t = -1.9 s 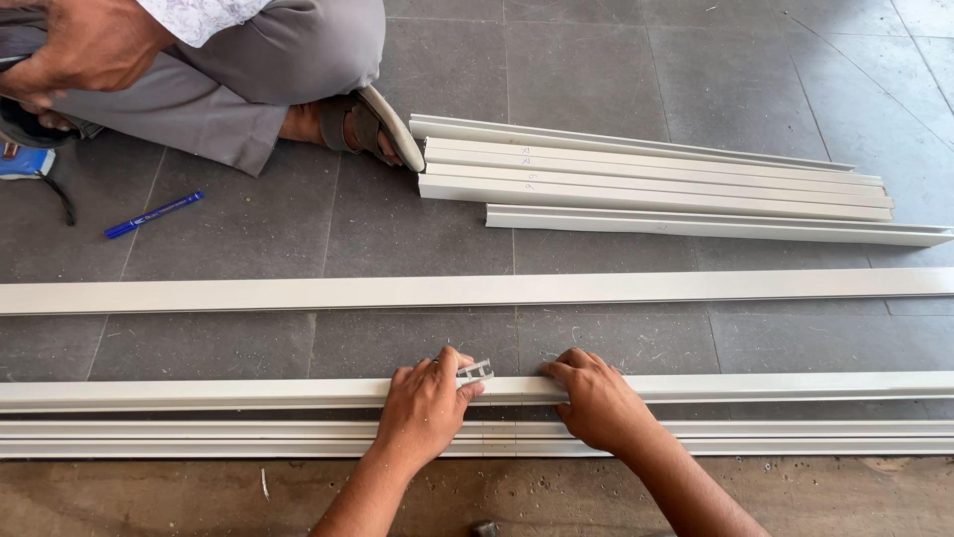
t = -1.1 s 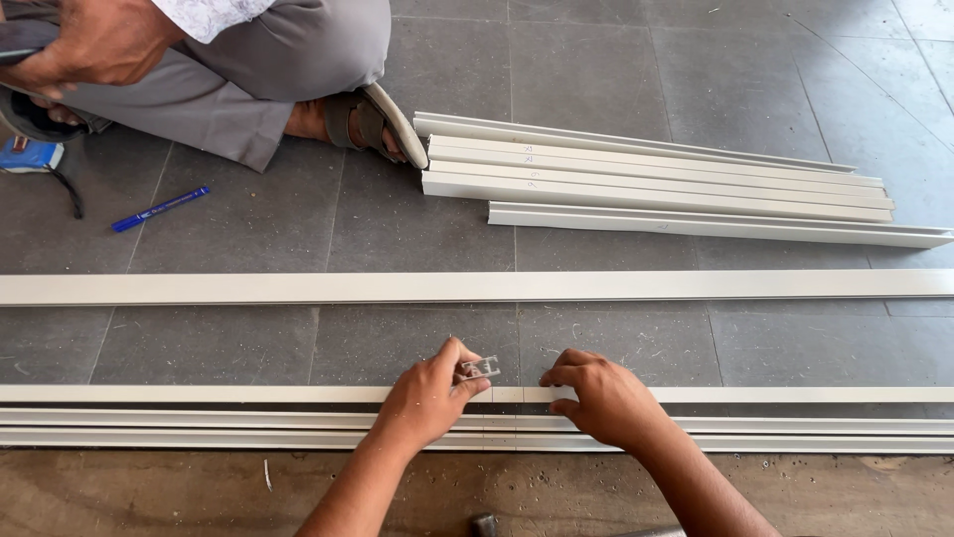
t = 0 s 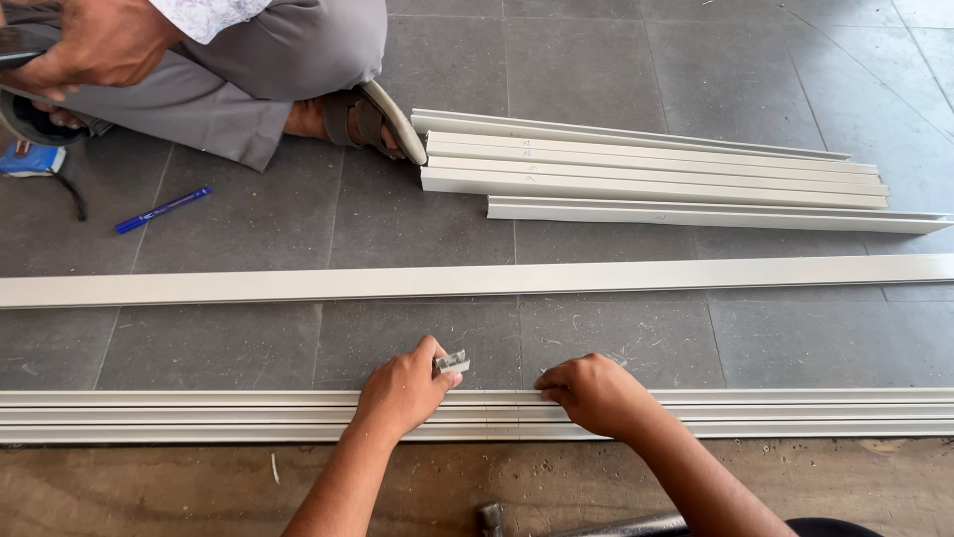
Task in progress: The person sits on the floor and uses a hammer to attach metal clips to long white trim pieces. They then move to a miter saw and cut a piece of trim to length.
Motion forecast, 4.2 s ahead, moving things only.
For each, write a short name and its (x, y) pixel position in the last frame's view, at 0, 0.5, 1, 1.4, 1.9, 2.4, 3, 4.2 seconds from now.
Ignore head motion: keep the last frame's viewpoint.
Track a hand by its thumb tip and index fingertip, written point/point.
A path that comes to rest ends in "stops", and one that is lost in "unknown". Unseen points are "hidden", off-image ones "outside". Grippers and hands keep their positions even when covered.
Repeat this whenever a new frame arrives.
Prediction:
long white trim piece: (492, 279) (487, 280) (502, 353) (525, 363) stops
small metal clip: (452, 362) (449, 336) (468, 343) (501, 364) (507, 361) stops
thin nail: (553, 290) (555, 251) (594, 293) (628, 328) (587, 302) (580, 306) hidden hidden
left hand: (456, 375)/(437, 365) (457, 348)/(437, 338) (475, 359)/(469, 337) (509, 376)/(500, 353) stops
right hand: (543, 386)/(541, 385) (549, 304)/(547, 260) (602, 349)/(593, 344) (621, 343)/(617, 344) (575, 324)/(564, 315) (573, 330)/(562, 322) (558, 327)/(547, 319) (543, 394)/(534, 383)

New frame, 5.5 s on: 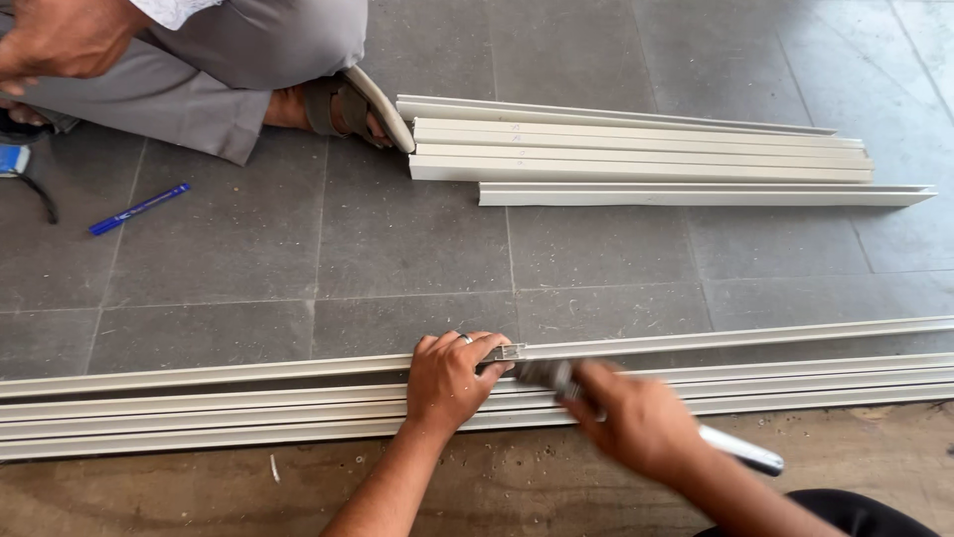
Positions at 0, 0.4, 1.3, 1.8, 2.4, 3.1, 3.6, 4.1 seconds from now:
long white trim piece: (525, 352) (528, 352) (504, 352) (505, 354) (525, 353) (504, 358) (526, 350) (497, 351)
steel-handled hammer: (619, 406) (606, 500) (587, 509) (587, 509) (590, 501) (623, 385) (598, 508) (494, 498)
right hand: (575, 404)/(584, 390) (535, 523)/(542, 511) (511, 344)/(514, 340) (508, 353)/(511, 342) (548, 522)/(549, 507) (538, 372)/(545, 341) (520, 524)/(533, 509) (508, 351)/(510, 342)

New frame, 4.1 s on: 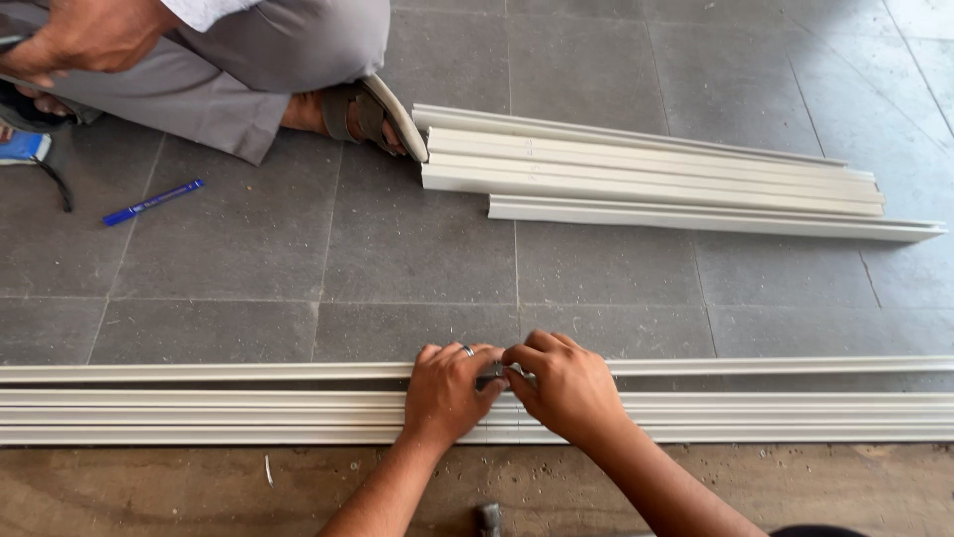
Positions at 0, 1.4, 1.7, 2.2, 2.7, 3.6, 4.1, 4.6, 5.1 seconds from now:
long white trim piece: (499, 368) (511, 373) (515, 375) (530, 368) (532, 368) (534, 369) (525, 369) (517, 370) (529, 368)
small metal clip: (495, 370) (488, 346) (491, 347) (509, 367) stops
left hand: (507, 382)/(503, 353) (493, 357)/(478, 342) (496, 354)/(482, 340) (509, 380)/(503, 360) stops
right hand: (511, 370)/(513, 361) (548, 395)/(540, 354) (545, 391)/(543, 356) (544, 382)/(542, 358) (545, 383)/(542, 360) (543, 356)/(537, 339) (531, 358)/(524, 352) (524, 365)/(518, 355) (540, 424)/(537, 421)

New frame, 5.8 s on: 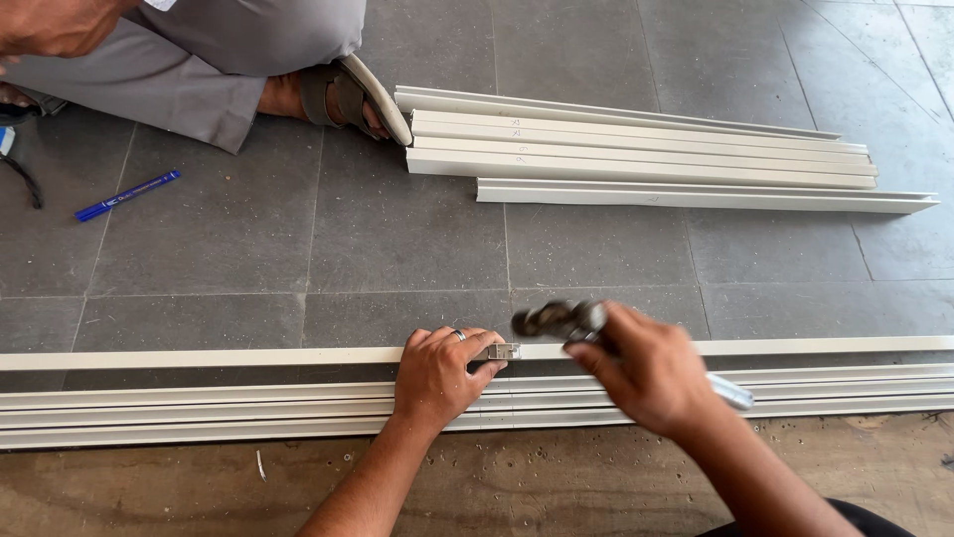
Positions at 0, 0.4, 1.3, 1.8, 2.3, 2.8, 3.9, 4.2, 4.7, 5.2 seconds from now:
long white trim piece: (525, 351) (515, 354) (524, 358) (526, 355) (522, 355) (511, 357) (503, 353) (521, 352) (508, 355) (514, 344)
small metal clip: (502, 351) (503, 354) (502, 357) (505, 355) (506, 355) (500, 357) (498, 353) (497, 348) (472, 327) (471, 323)
steel-handled hammer: (619, 343) (637, 383) (575, 518) (575, 518) (575, 518) (575, 518) (621, 385) (602, 488) (583, 523) (583, 523)
thin nail: hidden hidden hidden (560, 312) (517, 339) hidden hidden hidden hidden hidden
left hand: (502, 367)/(497, 345) (501, 369)/(497, 344) (506, 374)/(499, 348) (504, 369)/(500, 349) (504, 370)/(500, 348) (504, 370)/(498, 345) (500, 366)/(499, 336) (503, 359)/(495, 340) (480, 342)/(468, 320) (475, 336)/(463, 317)
right hand: (575, 351)/(583, 338) (560, 369)/(573, 346) (513, 372)/(513, 347) (570, 310)/(564, 305) (528, 337)/(524, 331) (507, 361)/(506, 347) (528, 366)/(545, 346) (540, 498)/(547, 474) (542, 371)/(545, 350) (554, 338)/(554, 322)

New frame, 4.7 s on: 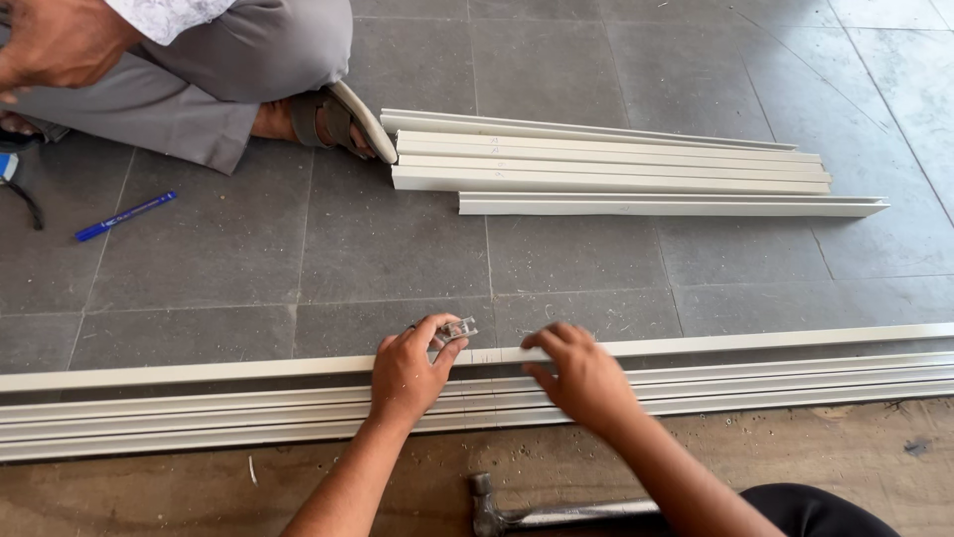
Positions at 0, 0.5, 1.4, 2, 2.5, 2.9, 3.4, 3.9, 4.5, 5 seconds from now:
long white trim piece: (484, 385) (484, 385) (484, 385) (484, 385) (484, 385) (484, 385) (484, 385) (484, 385) (484, 385) (515, 377)
long white trim piece: (492, 355) (498, 345) (480, 373) (519, 388) (519, 388) (519, 388) (519, 388) (519, 388) (519, 388) (517, 369)
pair of long white trim pieces: (484, 412) (484, 412) (484, 412) (484, 412) (484, 412) (484, 412) (484, 412) (484, 412) (484, 412) (517, 401)
small metal clip: (458, 330) (457, 327) (440, 338) (422, 373) (459, 446) (542, 478) (590, 430) (568, 403) (614, 434) (649, 458)
left hand: (465, 343)/(453, 323) (461, 338)/(449, 321) (445, 349)/(429, 337) (426, 385)/(412, 365) (467, 458)/(444, 423) (544, 503)/(527, 460) (600, 461)/(587, 426) (574, 422)/(573, 393) (456, 437)/(440, 341) (435, 434)/(424, 350)
right hand: (524, 369)/(526, 349) (535, 339)/(535, 324) (514, 403)/(521, 358) (519, 459)/(533, 350) (623, 436)/(663, 380) (634, 445)/(643, 396) (622, 418)/(592, 401) (589, 403)/(572, 391) (629, 448)/(613, 430) (651, 391)/(668, 377)

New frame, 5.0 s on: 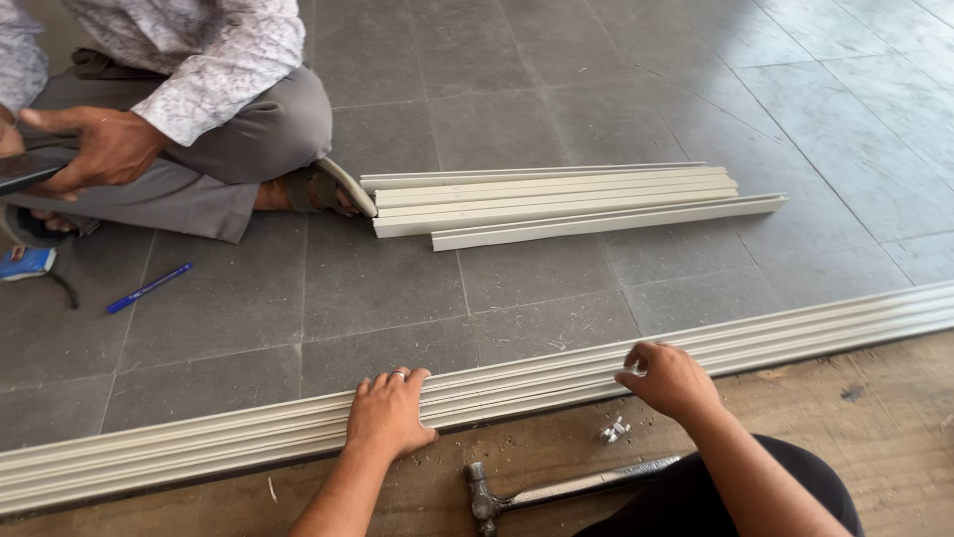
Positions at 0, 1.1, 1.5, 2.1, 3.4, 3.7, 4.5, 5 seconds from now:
long white trim piece: (499, 383) (340, 406) (396, 382) (380, 387) (281, 414) (280, 412) (321, 409) (473, 369)
long white trim piece: (496, 371) (335, 392) (391, 369) (377, 374) (277, 400) (277, 398) (318, 395) (472, 358)
pair of long white trim pieces: (504, 404) (340, 428) (399, 403) (384, 407) (282, 436) (282, 434) (324, 430) (480, 388)
left hand: (434, 440)/(418, 369) (281, 459)/(272, 387) (226, 446)/(222, 390) (344, 438)/(340, 374) (365, 440)/(362, 370) (365, 438)/(362, 369) (428, 424)/(405, 360) (481, 372)/(447, 341)
right hand: (614, 377)/(629, 365) (522, 411)/(496, 348) (595, 380)/(575, 320) (428, 391)/(424, 347) (573, 357)/(549, 345) (583, 355)/(561, 342) (556, 342)/(555, 341) (877, 328)/(843, 293)

